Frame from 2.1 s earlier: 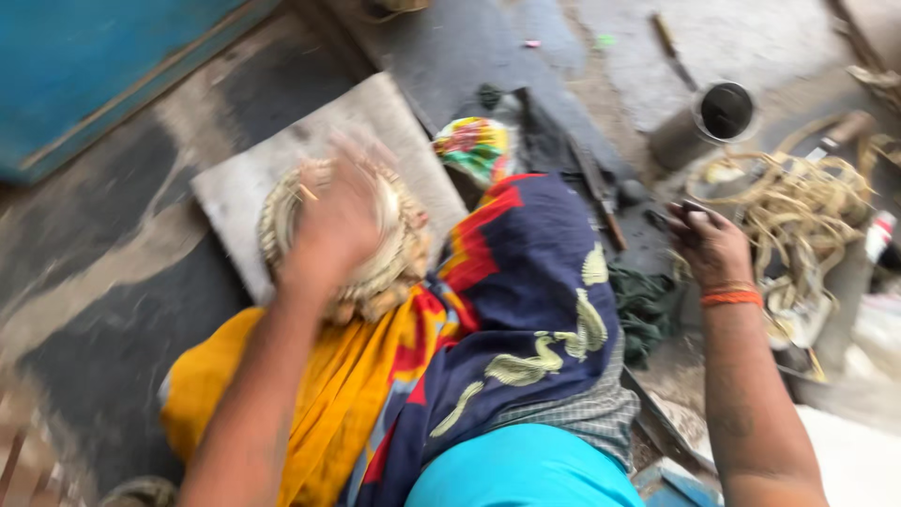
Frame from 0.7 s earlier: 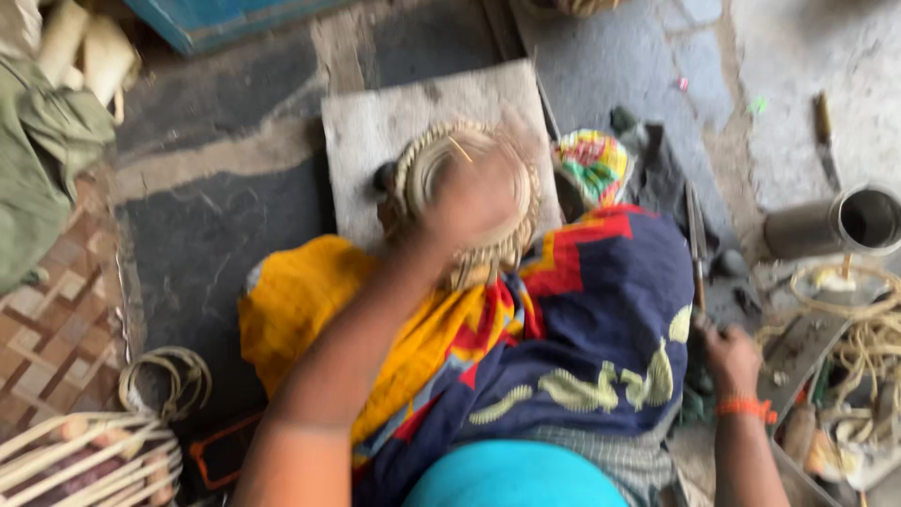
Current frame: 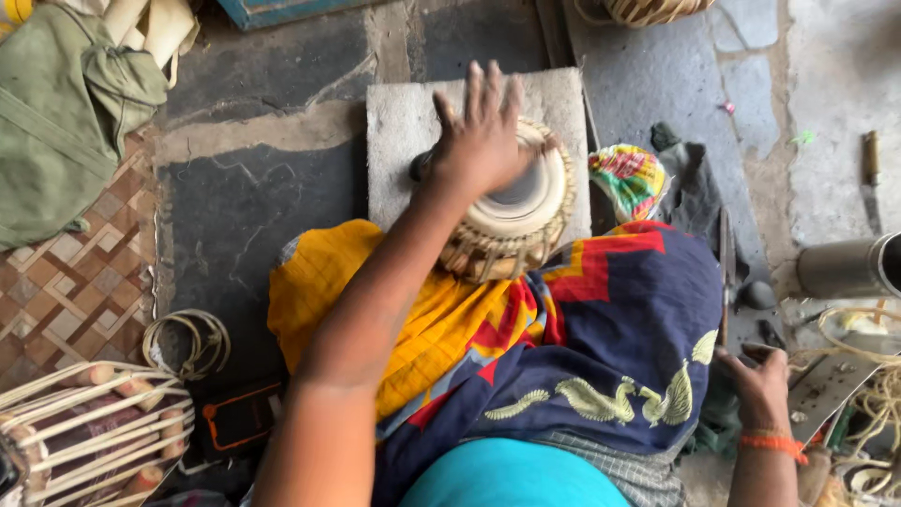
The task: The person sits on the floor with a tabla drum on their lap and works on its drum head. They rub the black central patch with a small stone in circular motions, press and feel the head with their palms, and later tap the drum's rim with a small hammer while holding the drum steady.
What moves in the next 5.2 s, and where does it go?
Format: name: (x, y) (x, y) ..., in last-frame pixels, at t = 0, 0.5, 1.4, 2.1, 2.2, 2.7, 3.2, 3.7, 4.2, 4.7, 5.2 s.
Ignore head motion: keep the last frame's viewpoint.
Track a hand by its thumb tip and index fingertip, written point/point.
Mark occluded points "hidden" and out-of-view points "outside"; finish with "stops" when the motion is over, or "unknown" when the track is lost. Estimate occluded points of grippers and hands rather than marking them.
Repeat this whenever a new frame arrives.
small tabla drum with black central patch: (504, 200) (509, 207) (517, 189) (524, 201) (524, 201) (524, 201) (524, 201) (521, 203) (515, 196) (512, 184) (541, 205)
smooth dark rubbing stone: (421, 166) (421, 166) (421, 166) (421, 166) (427, 162) (417, 105) (677, 351) (718, 278) (759, 338) (640, 261) (519, 184)
left hand: (575, 165)/(546, 112) (516, 131)/(501, 127) (559, 133)/(539, 102) (463, 106)/(438, 85) (438, 166)/(438, 135) (447, 135)/(435, 83) (633, 355)/(650, 282) (596, 157)/(575, 96) (610, 222)/(612, 152) (605, 237)/(608, 182) (502, 169)/(491, 138)
right hand: (715, 345)/(752, 337) (729, 348)/(771, 350) (694, 367)/(705, 363) (688, 364)/(695, 361) (682, 376)/(693, 361) (700, 396)/(717, 396) (697, 294)/(662, 302) (696, 278)/(704, 280) (786, 288)/(771, 274) outside (542, 155)/(549, 123)

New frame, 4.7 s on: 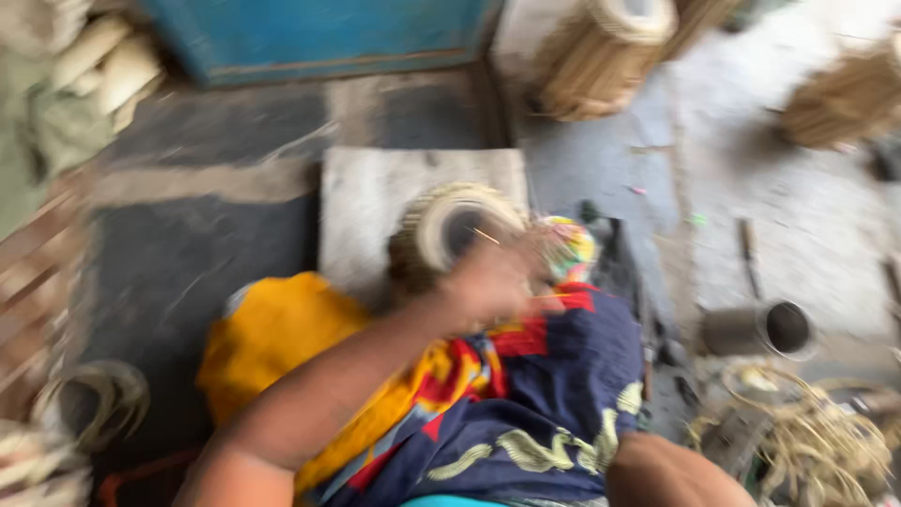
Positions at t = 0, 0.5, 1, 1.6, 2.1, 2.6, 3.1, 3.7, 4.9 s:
small tabla drum with black central patch: (458, 246) (482, 265) (500, 268) (496, 268) (498, 266) (504, 266) (505, 268) (508, 265) (469, 256)
smooth dark rubbing stone: (563, 317) (470, 251) (502, 255) (488, 268) (497, 245) (539, 206) (540, 200) (525, 177) (495, 194)
left hand: (538, 297)/(540, 249) (449, 232)/(440, 204) (464, 225)/(463, 203) (459, 226)/(460, 206) (459, 221)/(461, 205) (465, 219)/(464, 202) (472, 222)/(471, 202) (471, 222)/(471, 202) (445, 292)/(412, 258)
right hand: outside/(845, 498) (485, 223)/(490, 197) (517, 256)/(528, 231) (486, 266)/(495, 242) (494, 253)/(504, 231) (517, 211)/(516, 199) (514, 194)/(514, 177) (507, 181)/(501, 162) (464, 192)/(466, 176)

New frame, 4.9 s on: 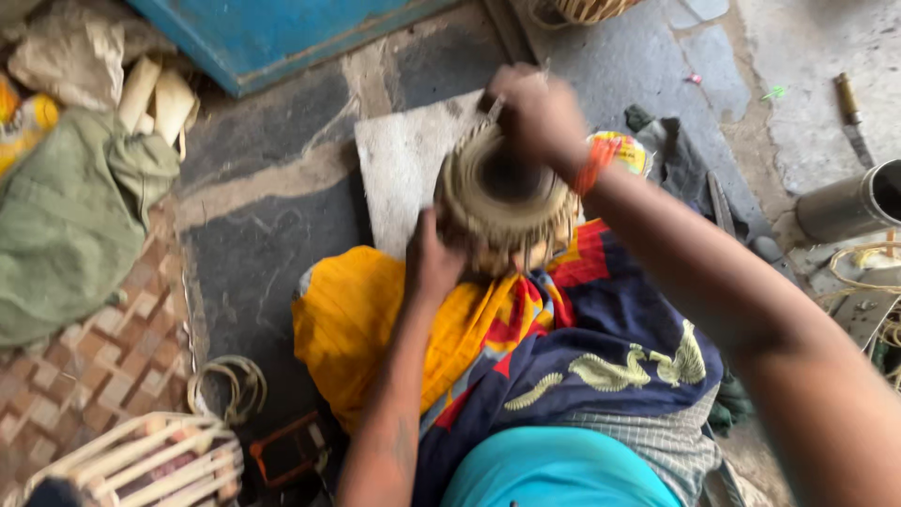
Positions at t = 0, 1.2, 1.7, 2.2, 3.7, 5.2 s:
small tabla drum with black central patch: (507, 194) (545, 183) (513, 198) (498, 197) (529, 182) (540, 189)
smooth dark rubbing stone: (515, 121) (563, 144) (568, 105) (568, 374) (553, 140) (545, 125)
left hand: (490, 235)/(451, 210) (577, 240)/(526, 133) (530, 265)/(465, 163) (602, 459)/(554, 329) (576, 234)/(513, 134) (549, 233)/(500, 140)
right hand: (488, 131)/(487, 113) (543, 152)/(549, 119) (533, 112)/(550, 104) (547, 337)/(542, 339) (534, 129)/(548, 123) (516, 125)/(530, 108)

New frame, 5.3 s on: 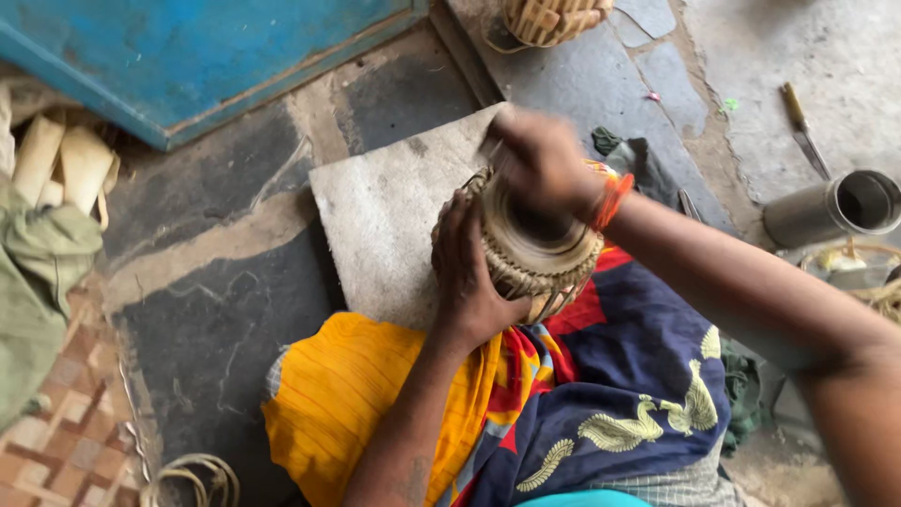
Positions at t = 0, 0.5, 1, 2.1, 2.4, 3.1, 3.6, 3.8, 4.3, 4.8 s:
small tabla drum with black central patch: (527, 242) (524, 242) (524, 239) (523, 239) (524, 236) (515, 248) (510, 255) stops
smooth dark rubbing stone: (515, 161) (520, 173) (497, 247) (554, 158) (557, 163) (518, 232) (528, 202) (506, 264) (510, 263) (520, 195)
left hand: (534, 290)/(475, 200) (540, 292)/(476, 203) (533, 293)/(497, 213) (544, 301)/(471, 211) (536, 291)/(469, 207) (445, 226)/(417, 208) (453, 215)/(455, 194) stops
right hand: (486, 171)/(499, 158) (494, 179)/(496, 168) (488, 216)/(488, 197) (518, 175)/(529, 168) (520, 193)/(528, 169) (501, 235)/(496, 198) (495, 246)/(487, 208) (484, 293)/(496, 256) (499, 285)/(504, 249) (495, 227)/(492, 197)

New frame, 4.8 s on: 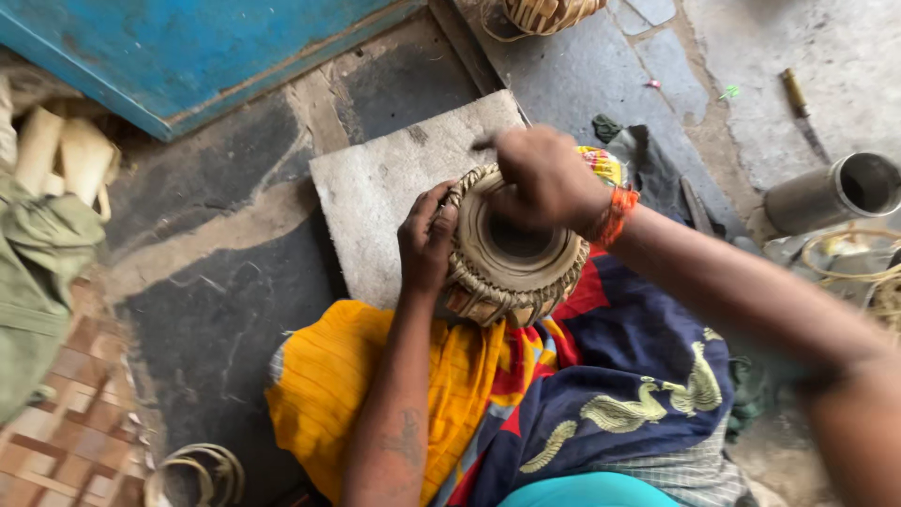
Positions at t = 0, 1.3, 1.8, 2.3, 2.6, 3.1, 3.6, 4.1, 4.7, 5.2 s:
smooth dark rubbing stone: (521, 183) (468, 291) (482, 201) (477, 231) (476, 233) (476, 282) (495, 192) (501, 237) (500, 236) (485, 276)
right hand: (496, 216)/(493, 186) (463, 292)/(447, 262) (459, 244)/(449, 208) (465, 261)/(452, 222) (465, 269)/(455, 239) (464, 284)/(446, 250) (472, 235)/(462, 197) (497, 228)/(501, 202) (485, 256)/(494, 234) (488, 252)/(479, 228)

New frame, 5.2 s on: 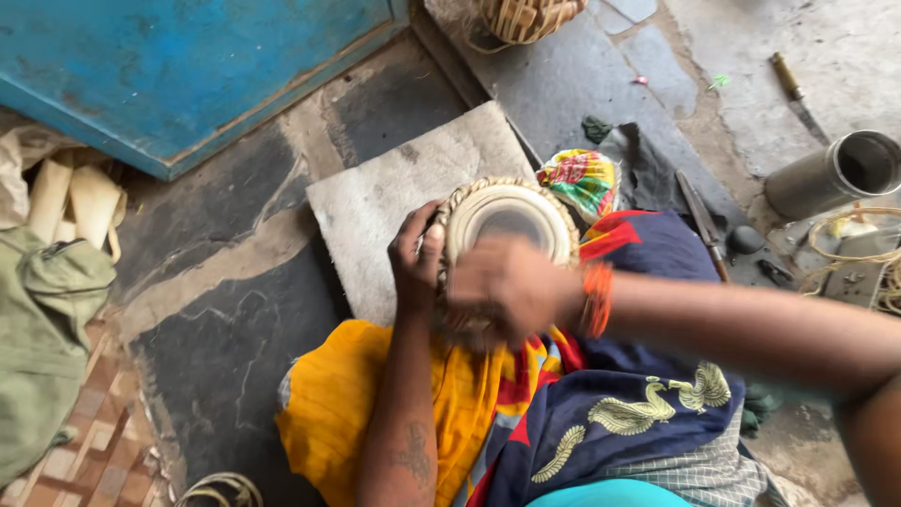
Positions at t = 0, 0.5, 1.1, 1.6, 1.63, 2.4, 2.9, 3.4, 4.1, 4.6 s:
small tabla drum with black central patch: (500, 256) (502, 261) (505, 259) (503, 257) (505, 257) (496, 256) (486, 252) (473, 256) (469, 260) (439, 259)
smooth dark rubbing stone: (481, 292) (461, 206) (498, 198) (505, 268) (505, 246) (468, 251) (485, 192) (453, 252) (447, 217) (469, 243)
left hand: (435, 231)/(437, 207) (439, 228)/(434, 207) (440, 230)/(440, 207) (438, 229)/(442, 205) (437, 228)/(441, 204) (428, 232)/(429, 207) (428, 222)/(415, 200) (473, 219)/(477, 214) (482, 169)/(482, 169) (481, 210)/(485, 204)
right hand: (483, 267)/(472, 244) (445, 253)/(441, 224) (472, 248)/(481, 220) (489, 285)/(505, 258) (489, 273)/(504, 246) (453, 274)/(456, 241) (437, 213)/(431, 161) (566, 191)/(556, 178) (515, 288)/(531, 209) (480, 314)/(500, 217)

